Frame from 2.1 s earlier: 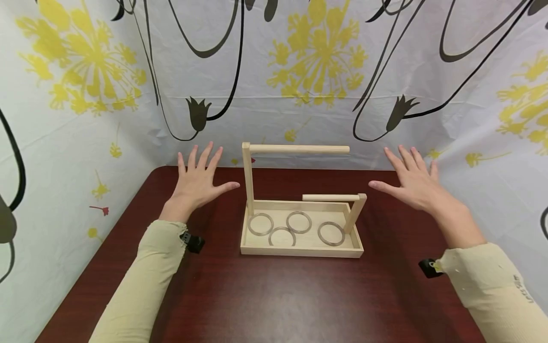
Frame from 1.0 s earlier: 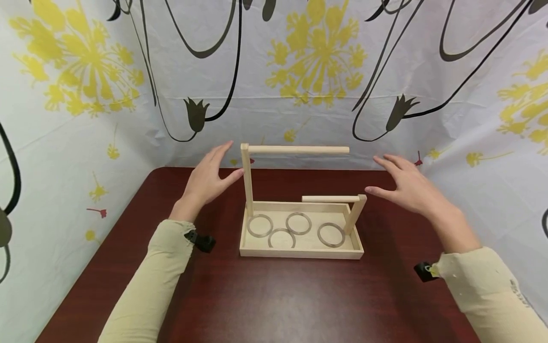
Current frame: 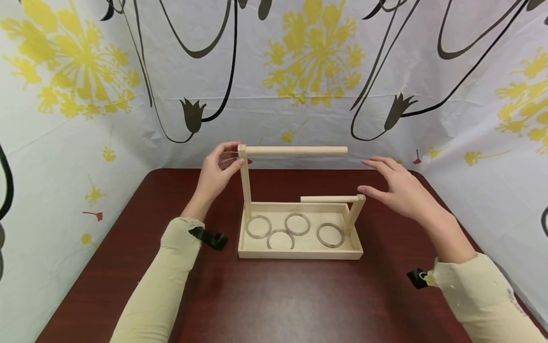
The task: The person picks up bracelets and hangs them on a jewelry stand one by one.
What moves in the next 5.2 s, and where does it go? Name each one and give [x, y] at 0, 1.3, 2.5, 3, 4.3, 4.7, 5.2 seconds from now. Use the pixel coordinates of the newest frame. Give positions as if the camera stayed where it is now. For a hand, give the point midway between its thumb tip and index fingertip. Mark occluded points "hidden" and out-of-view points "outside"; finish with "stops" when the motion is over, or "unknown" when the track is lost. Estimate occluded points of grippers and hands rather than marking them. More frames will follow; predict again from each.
right hand: [366, 176] [342, 184] [307, 197] [295, 201] [268, 213] stops

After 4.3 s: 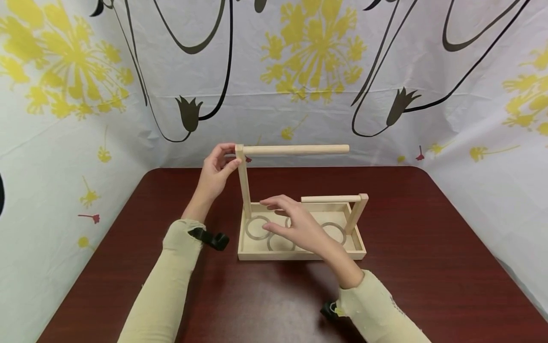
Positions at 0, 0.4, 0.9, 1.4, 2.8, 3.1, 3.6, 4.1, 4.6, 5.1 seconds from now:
translucent pale pink bangle: [259, 228] [259, 228] [259, 228] [259, 228] [259, 228] [258, 228] [256, 227] [256, 224] [254, 221] [258, 208]
right hand: [267, 214] [264, 215] [267, 215] [268, 215] [261, 229] [260, 230] [259, 226] [257, 223] [256, 221] [260, 208]

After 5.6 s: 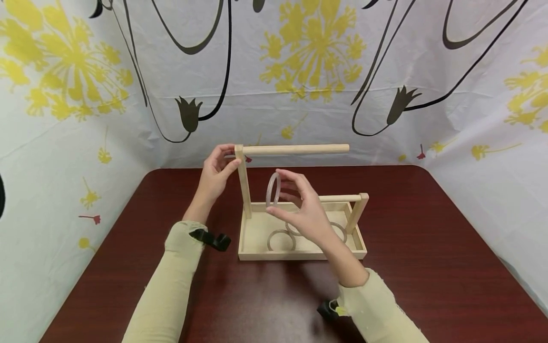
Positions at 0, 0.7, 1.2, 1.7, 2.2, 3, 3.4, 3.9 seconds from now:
translucent pale pink bangle: [273, 191] [309, 162] [332, 148] [345, 146] [345, 148] [342, 151] [339, 153] [331, 154]
right hand: [277, 190] [313, 161] [337, 147] [350, 144] [351, 147] [347, 148] [345, 151] [339, 155]

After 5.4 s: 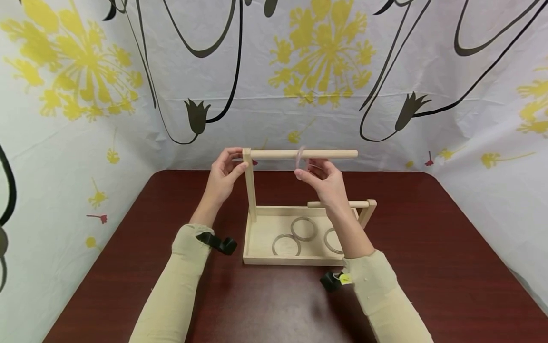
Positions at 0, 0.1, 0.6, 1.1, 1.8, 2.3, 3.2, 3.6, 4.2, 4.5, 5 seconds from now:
right hand: [308, 164] [307, 165] [314, 165] [322, 165] [321, 175] [318, 184] [306, 204] [299, 220] [299, 226] [305, 224] [313, 216]

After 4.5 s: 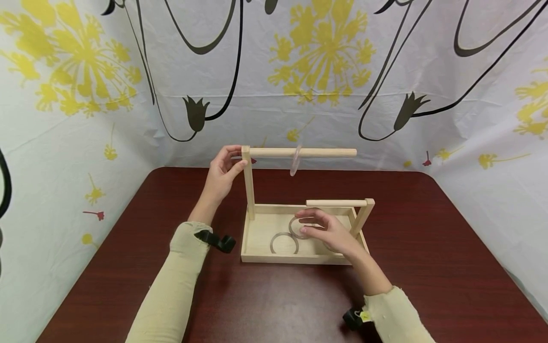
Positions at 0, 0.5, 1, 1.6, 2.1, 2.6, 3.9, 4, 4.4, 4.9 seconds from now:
translucent pale pink bangle: [301, 227] [301, 227] [301, 227] [301, 227] [300, 227] [295, 224] [289, 228] [289, 229] [286, 231] [283, 234]
right hand: [304, 222] [312, 215] [313, 215] [305, 224] [304, 224] [299, 222] [293, 226] [292, 227] [289, 230] [285, 233]

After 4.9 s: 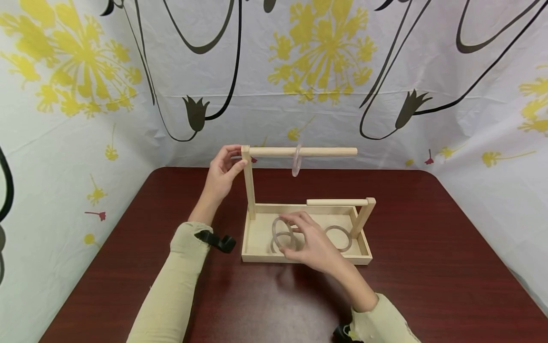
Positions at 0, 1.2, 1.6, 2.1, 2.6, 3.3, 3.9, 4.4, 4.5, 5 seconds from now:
translucent pale pink bangle: [283, 234] [290, 220] [300, 207] [320, 187] [340, 171] [350, 162] [350, 157] [345, 156] [340, 156] [330, 157]
right hand: [285, 233] [293, 218] [304, 207] [325, 186] [343, 169] [354, 160] [356, 155] stops

